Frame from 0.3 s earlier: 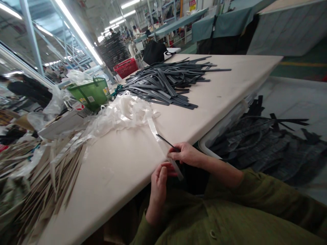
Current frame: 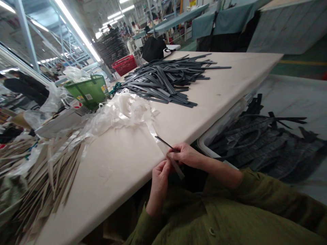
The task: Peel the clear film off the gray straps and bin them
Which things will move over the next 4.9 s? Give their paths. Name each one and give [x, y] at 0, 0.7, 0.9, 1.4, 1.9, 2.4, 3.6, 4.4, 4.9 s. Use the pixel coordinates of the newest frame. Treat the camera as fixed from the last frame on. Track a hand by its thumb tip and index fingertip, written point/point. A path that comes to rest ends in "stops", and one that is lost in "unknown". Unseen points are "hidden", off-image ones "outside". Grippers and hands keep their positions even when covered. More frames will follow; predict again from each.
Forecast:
gray strap: [174, 150] [173, 150] [174, 152] [197, 149] [205, 176] [199, 176] [220, 182] [198, 176] [184, 171]
clear film sleeve: [159, 143] [160, 142] [161, 144] [160, 145] [158, 147] [162, 144] [163, 153] [165, 160] [164, 163]
left hand: [170, 160]/[177, 161] [181, 169]/[180, 165] [185, 171]/[186, 171] [178, 162]/[179, 168] [179, 153]/[178, 156] [187, 161]/[187, 163] [205, 175]/[209, 174] [212, 183]/[213, 178] [206, 177]/[208, 174]
right hand: [167, 157]/[168, 159] [165, 154]/[168, 159] [166, 154]/[169, 159] [186, 151]/[187, 167] [193, 175]/[200, 195] [188, 179]/[199, 200] [231, 189]/[238, 200] [221, 184]/[226, 193] [214, 180]/[216, 187]

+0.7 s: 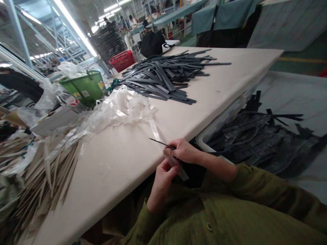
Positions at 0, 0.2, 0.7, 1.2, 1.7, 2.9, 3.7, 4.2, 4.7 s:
gray strap: [171, 147] [172, 149] [196, 146] [203, 173] [197, 172] [218, 178] [196, 173] [182, 168] [176, 163]
clear film sleeve: [159, 140] [159, 141] [158, 143] [156, 144] [160, 141] [162, 150] [163, 157] [163, 160] [158, 157]
left hand: [180, 165]/[179, 162] [183, 168]/[184, 168] [176, 159]/[178, 165] [177, 150]/[177, 153] [185, 158]/[186, 160] [204, 172]/[207, 170] [210, 179]/[211, 175] [205, 174]/[206, 170] [201, 171]/[203, 169]
right hand: [163, 151]/[167, 156] [164, 151]/[168, 156] [184, 148]/[185, 164] [191, 172]/[198, 191] [186, 175]/[197, 196] [229, 184]/[235, 195] [219, 180]/[223, 189] [212, 176]/[214, 183] [214, 177]/[208, 176]

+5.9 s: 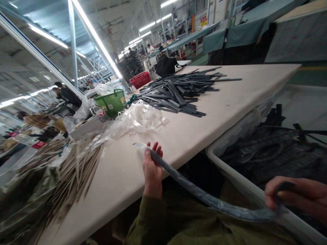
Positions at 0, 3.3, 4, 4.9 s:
clear film sleeve: hidden hidden [158, 124] [159, 139]
left hand: [149, 148]/[151, 144] [169, 150]/[170, 144] [166, 132]/[166, 133] [165, 153]/[165, 148]
right hand: [269, 193]/[263, 198] [239, 144]/[233, 142] [208, 148]/[203, 144] [167, 135]/[164, 142]

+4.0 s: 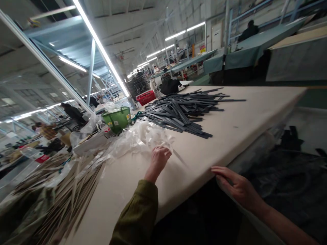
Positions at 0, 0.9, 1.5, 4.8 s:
clear film sleeve: [162, 144] [163, 165] [169, 168] [188, 186]
left hand: [170, 154]/[171, 155] [170, 182]/[169, 174] [191, 199]/[193, 198] [231, 194]/[233, 195]
right hand: [218, 177]/[212, 172] [171, 161]/[169, 169] [166, 163]/[166, 172] outside

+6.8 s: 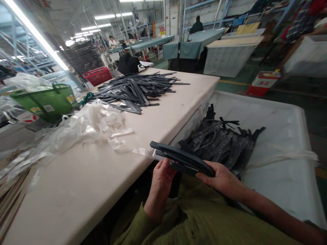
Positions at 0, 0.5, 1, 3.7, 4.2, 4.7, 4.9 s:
clear film sleeve: [142, 152] [141, 153] [138, 159] [136, 164] [136, 162] [147, 162] [150, 162]
bunch of gray straps: [197, 163] [193, 162] [191, 172] hidden hidden [211, 166] [219, 163]
gray strap: hidden hidden hidden [155, 176] [153, 172] [158, 168] [158, 166]
left hand: [168, 157]/[168, 160] [168, 161]/[168, 163] [160, 169]/[161, 172] [190, 197]/[189, 192] [191, 195]/[183, 183] [184, 180]/[183, 175] [184, 179]/[181, 170]
right hand: [195, 174]/[193, 172] [192, 171]/[190, 170] [192, 184]/[195, 186] unknown

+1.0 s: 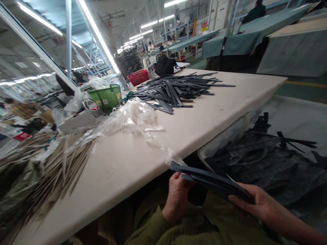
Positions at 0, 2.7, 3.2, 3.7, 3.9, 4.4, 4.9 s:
clear film sleeve: [168, 155] [166, 160] [166, 158] [176, 160] [180, 161] [191, 170] [220, 230]
bunch of gray straps: [225, 186] hidden hidden [256, 187] [271, 188] [290, 194] [317, 184]
gray strap: hidden [182, 176] [181, 172] [187, 170] [187, 168] [198, 176] [220, 230]
left hand: [190, 171]/[189, 175] [223, 211]/[220, 206] [223, 209]/[213, 194] [217, 191]/[215, 186] [217, 190]/[213, 180] [178, 158]/[180, 155] [194, 161]/[199, 158]

